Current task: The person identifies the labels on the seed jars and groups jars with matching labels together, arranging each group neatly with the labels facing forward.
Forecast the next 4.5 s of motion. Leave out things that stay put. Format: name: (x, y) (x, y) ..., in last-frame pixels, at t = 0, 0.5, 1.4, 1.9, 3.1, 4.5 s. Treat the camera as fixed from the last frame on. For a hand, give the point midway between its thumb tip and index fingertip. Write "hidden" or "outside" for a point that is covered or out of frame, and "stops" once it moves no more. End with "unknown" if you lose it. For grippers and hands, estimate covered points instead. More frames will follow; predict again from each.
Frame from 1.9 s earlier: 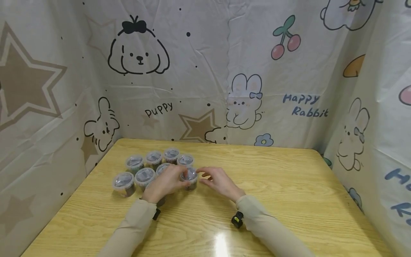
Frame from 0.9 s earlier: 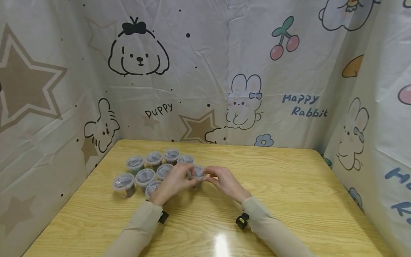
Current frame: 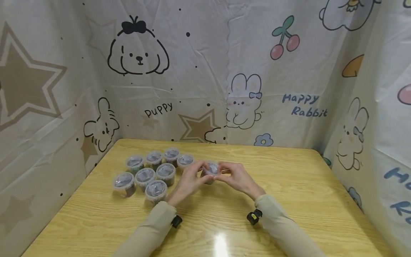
left hand: (210, 172) (208, 163) (207, 167) (208, 171) stops
right hand: (216, 176) (218, 172) (220, 170) (219, 169) (215, 165) (214, 164)

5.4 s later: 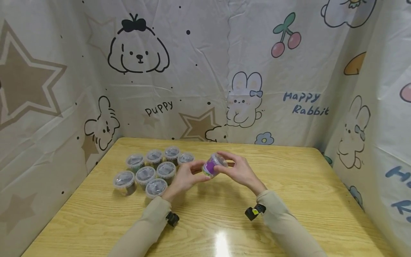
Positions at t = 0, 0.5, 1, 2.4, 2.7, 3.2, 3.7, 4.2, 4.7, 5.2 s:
seed jar with purple label: (214, 166) (214, 166) (214, 164) (213, 162) (212, 161) (214, 162) (216, 166) (223, 163) (229, 160) (240, 159)
left hand: (209, 169) (208, 169) (208, 168) (209, 166) (207, 164) (207, 158) (214, 158) (220, 159) (227, 158) (238, 158)
right hand: (215, 159) (215, 160) (214, 158) (214, 155) (217, 159) (220, 161) (222, 164) (225, 160) (232, 160) (243, 160)

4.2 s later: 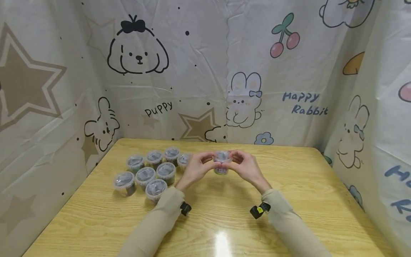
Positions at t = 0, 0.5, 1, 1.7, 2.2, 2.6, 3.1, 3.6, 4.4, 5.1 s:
seed jar with purple label: (222, 163) (229, 160) (240, 159) (250, 158) stops
left hand: (220, 159) (227, 159) (237, 158) (243, 156) (240, 160) (240, 161) (233, 155) (217, 154) (206, 153) (193, 153)
right hand: (225, 161) (232, 160) (243, 160) (253, 160) (252, 160) (252, 161) (249, 155) (241, 153) (232, 155) (213, 162)

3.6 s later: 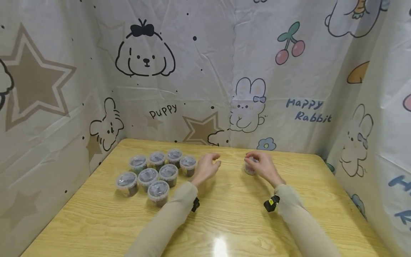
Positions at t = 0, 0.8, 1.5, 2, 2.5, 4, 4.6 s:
seed jar with orange label: (188, 166) (188, 166) (188, 166) (188, 166) (190, 167) (204, 165) (210, 165)
left hand: (220, 157) (209, 156) (196, 155) (188, 160) (189, 162) (204, 164) (209, 164)
right hand: (244, 158) (235, 159) (215, 165) (206, 166) (196, 164) (209, 164) (214, 164)

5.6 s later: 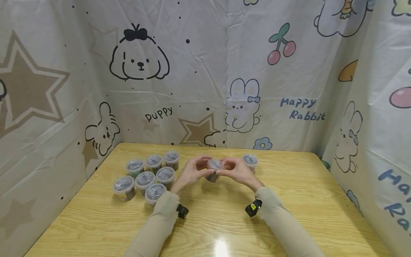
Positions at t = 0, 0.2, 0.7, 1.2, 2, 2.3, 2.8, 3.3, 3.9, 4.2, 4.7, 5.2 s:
right hand: (220, 170) (222, 168) (224, 165) (224, 165) (217, 160) (217, 159) (216, 158) stops

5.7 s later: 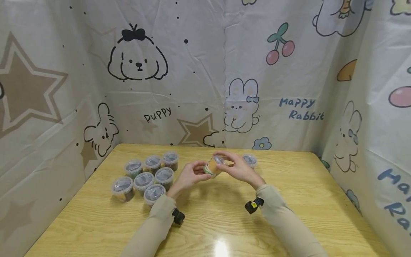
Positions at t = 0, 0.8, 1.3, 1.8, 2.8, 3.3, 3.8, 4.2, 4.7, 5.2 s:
seed jar with orange label: (215, 166) (215, 166) (215, 166) (214, 166) (213, 162) (215, 163) (216, 164) (214, 167) (218, 172) (226, 173)
left hand: (209, 168) (210, 167) (210, 167) (210, 167) (209, 165) (210, 166) (209, 160) (211, 156) (218, 162) (225, 167)
right hand: (214, 159) (215, 158) (214, 158) (214, 158) (219, 160) (222, 162) (223, 163) (222, 166) (225, 168) (232, 168)

